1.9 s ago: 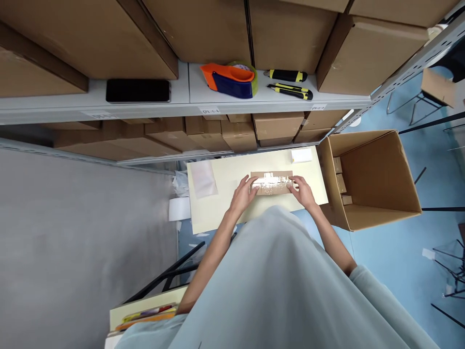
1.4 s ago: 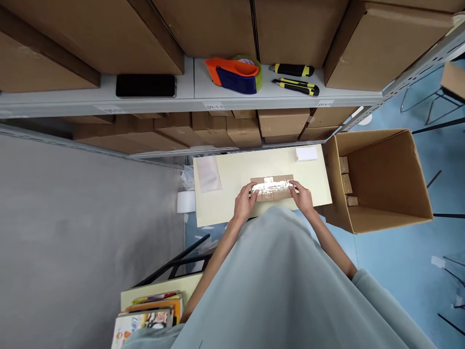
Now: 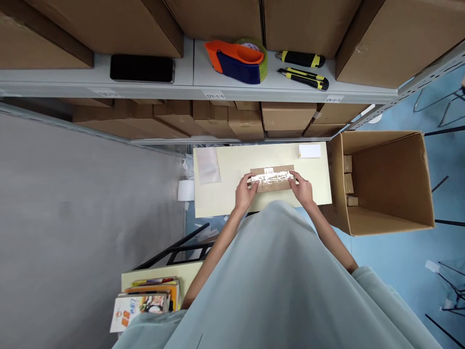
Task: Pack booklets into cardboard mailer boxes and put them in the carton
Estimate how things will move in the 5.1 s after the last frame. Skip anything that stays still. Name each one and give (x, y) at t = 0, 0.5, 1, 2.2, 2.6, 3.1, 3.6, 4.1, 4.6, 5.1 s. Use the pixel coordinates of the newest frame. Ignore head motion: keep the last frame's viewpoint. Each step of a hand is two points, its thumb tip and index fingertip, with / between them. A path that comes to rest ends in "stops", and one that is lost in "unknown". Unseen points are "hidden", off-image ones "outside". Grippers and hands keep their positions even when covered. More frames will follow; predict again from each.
orange and blue tape dispenser: (238, 61) (238, 61) (238, 61) (238, 61) (238, 61) (238, 61) (238, 61) (233, 60) (251, 132) (268, 189)
left hand: (257, 181)/(256, 176) (255, 186)/(255, 181) (258, 184)/(257, 177) (258, 181)/(257, 175) (258, 182)/(256, 178) (252, 158)/(249, 146) (238, 90)/(235, 67) (229, 98)/(230, 77) (227, 153)/(224, 137) (245, 184)/(249, 175)
right hand: (290, 179)/(288, 172) (289, 186)/(286, 179) (291, 183)/(288, 178) (289, 182)/(287, 176) (289, 182)/(288, 177) (283, 160)/(284, 149) (248, 84)/(249, 66) (234, 76)/(241, 66) (248, 149)/(253, 140) (264, 197)/(269, 194)

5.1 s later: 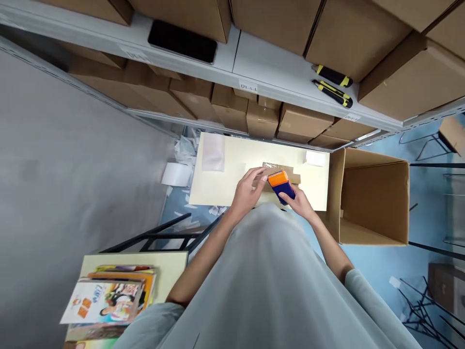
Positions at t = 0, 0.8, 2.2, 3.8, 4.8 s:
small cardboard mailer box: (276, 173) (276, 173) (276, 173) (278, 178) (288, 180)
orange and blue tape dispenser: (281, 186) (279, 193) (287, 183) (293, 185) (323, 187)
left hand: (266, 176)/(267, 169) (269, 182)/(270, 181) (252, 179)/(251, 180) (277, 196)/(268, 173) (287, 194)/(275, 170)
right hand: (278, 192)/(279, 191) (277, 203)/(278, 193) (282, 189)/(294, 190) (283, 191)/(297, 191) (317, 194)/(323, 195)

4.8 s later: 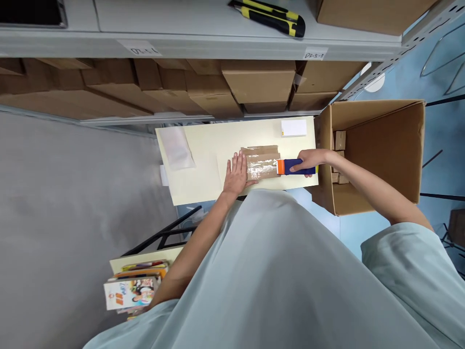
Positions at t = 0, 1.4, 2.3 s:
small cardboard mailer box: (261, 163) (262, 166) (236, 177)
orange and blue tape dispenser: (295, 167) (305, 166) outside
left hand: (263, 179)/(245, 154) (266, 185)/(253, 155) (180, 45)/outside
right hand: (288, 177)/(300, 174) (295, 171)/(304, 169) outside

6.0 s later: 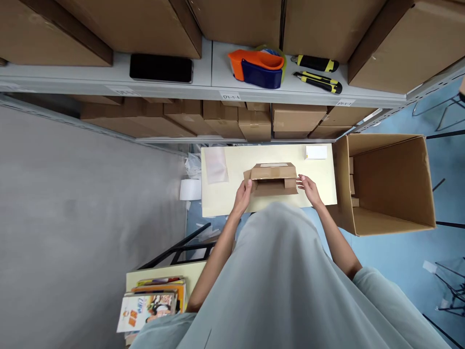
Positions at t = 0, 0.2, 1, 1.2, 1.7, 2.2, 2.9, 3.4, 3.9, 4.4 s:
left hand: (250, 180)/(254, 183) (254, 179)/(254, 180) (268, 194)/(258, 179) (270, 196)/(263, 182) (270, 195)/(266, 190) (265, 193)/(267, 188) (257, 191)/(251, 180) (205, 177)/(201, 172) (210, 170)/(209, 167) (208, 166)/(209, 163)
right hand: (301, 176)/(295, 176) (292, 181)/(293, 178) (289, 163)/(289, 159) (290, 165)/(288, 158) (290, 161)/(293, 162) (286, 176)/(288, 166) (290, 167)/(294, 156) (222, 172)/(220, 168) (218, 168)/(222, 170) (218, 170)/(219, 169)

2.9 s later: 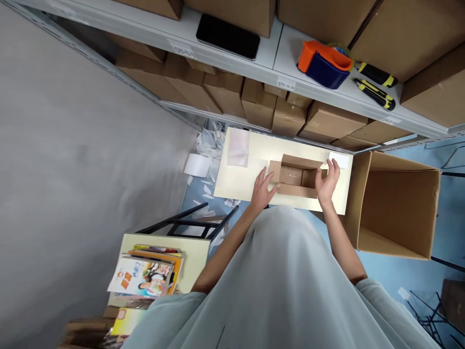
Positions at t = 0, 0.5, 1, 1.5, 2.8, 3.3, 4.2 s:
booklet in translucent white sleeve: (238, 147) (238, 147) (239, 150) (238, 151) (330, 179) (328, 184) (311, 181)
left hand: (278, 185)/(274, 173) (228, 158)/(225, 152) (232, 153)/(231, 149) (234, 148)/(233, 146) (323, 183)/(315, 179) (321, 183)/(318, 182) (307, 181)/(303, 178)
right hand: (320, 169)/(325, 159) (249, 157)/(247, 153) (241, 152)/(244, 155) (243, 154)/(244, 154) (346, 182)/(331, 180) (340, 183)/(326, 183) (311, 183)/(309, 185)

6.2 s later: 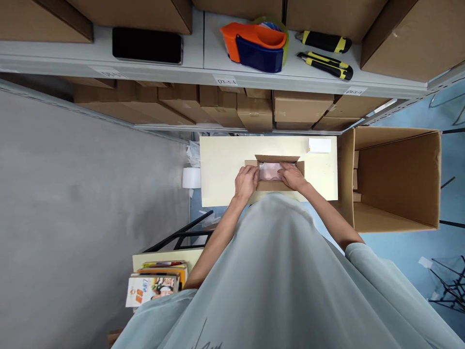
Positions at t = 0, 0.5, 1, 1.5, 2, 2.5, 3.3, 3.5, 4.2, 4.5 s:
small cardboard mailer box: (276, 174) (277, 173) (277, 171) (277, 173) (278, 172) (274, 179) (265, 181) stops
left hand: (256, 173)/(262, 169) (256, 176)/(250, 166) (260, 179)/(258, 164) (259, 174)/(263, 169) (259, 167)/(256, 164) (256, 175)/(256, 174) (245, 157)/(242, 151) (241, 132)/(238, 119) (250, 58)/(252, 40) (244, 63)/(246, 47)
right hand: (281, 176)/(278, 174) (300, 176)/(296, 171) (295, 179)/(294, 168) (296, 173)/(296, 165) (294, 168)/(297, 166) (293, 175)/(294, 174) (293, 157)/(294, 151) (287, 135)/(287, 127) (257, 52)/(257, 35) (253, 66)/(260, 44)

